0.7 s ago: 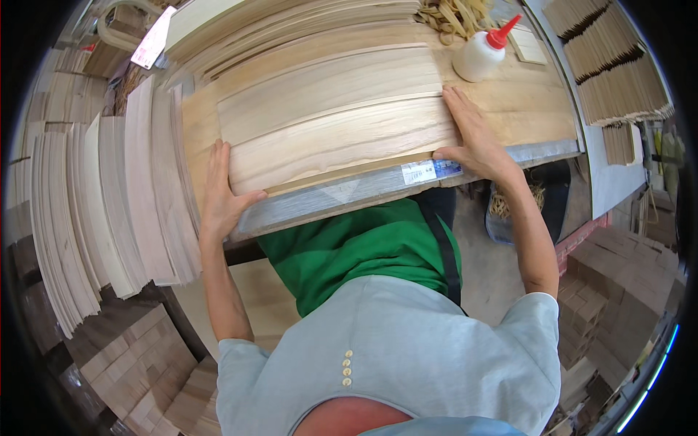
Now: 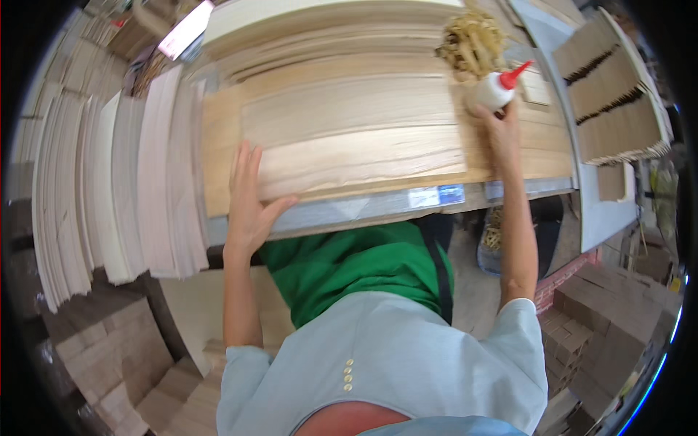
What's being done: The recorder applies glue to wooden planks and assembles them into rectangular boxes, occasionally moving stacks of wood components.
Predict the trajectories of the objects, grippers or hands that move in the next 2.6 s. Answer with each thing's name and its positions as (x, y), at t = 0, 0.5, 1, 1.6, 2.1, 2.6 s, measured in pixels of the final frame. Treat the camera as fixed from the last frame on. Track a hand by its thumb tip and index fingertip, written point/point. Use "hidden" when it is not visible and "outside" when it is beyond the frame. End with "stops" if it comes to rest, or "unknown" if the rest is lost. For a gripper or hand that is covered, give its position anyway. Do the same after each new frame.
white glue bottle with red nozzle: (492, 93) (421, 133) (371, 120) (288, 57) (267, 61) (268, 58)
left hand: (290, 201)/(257, 147) (421, 171)/(400, 116) (387, 123)/(382, 107) (309, 201)/(290, 134) stops
right hand: (474, 105)/(495, 86) (432, 154)/(439, 103) (427, 125)/(402, 104) (298, 58)/(307, 34) (268, 66)/(280, 40) (266, 62)/(280, 36)

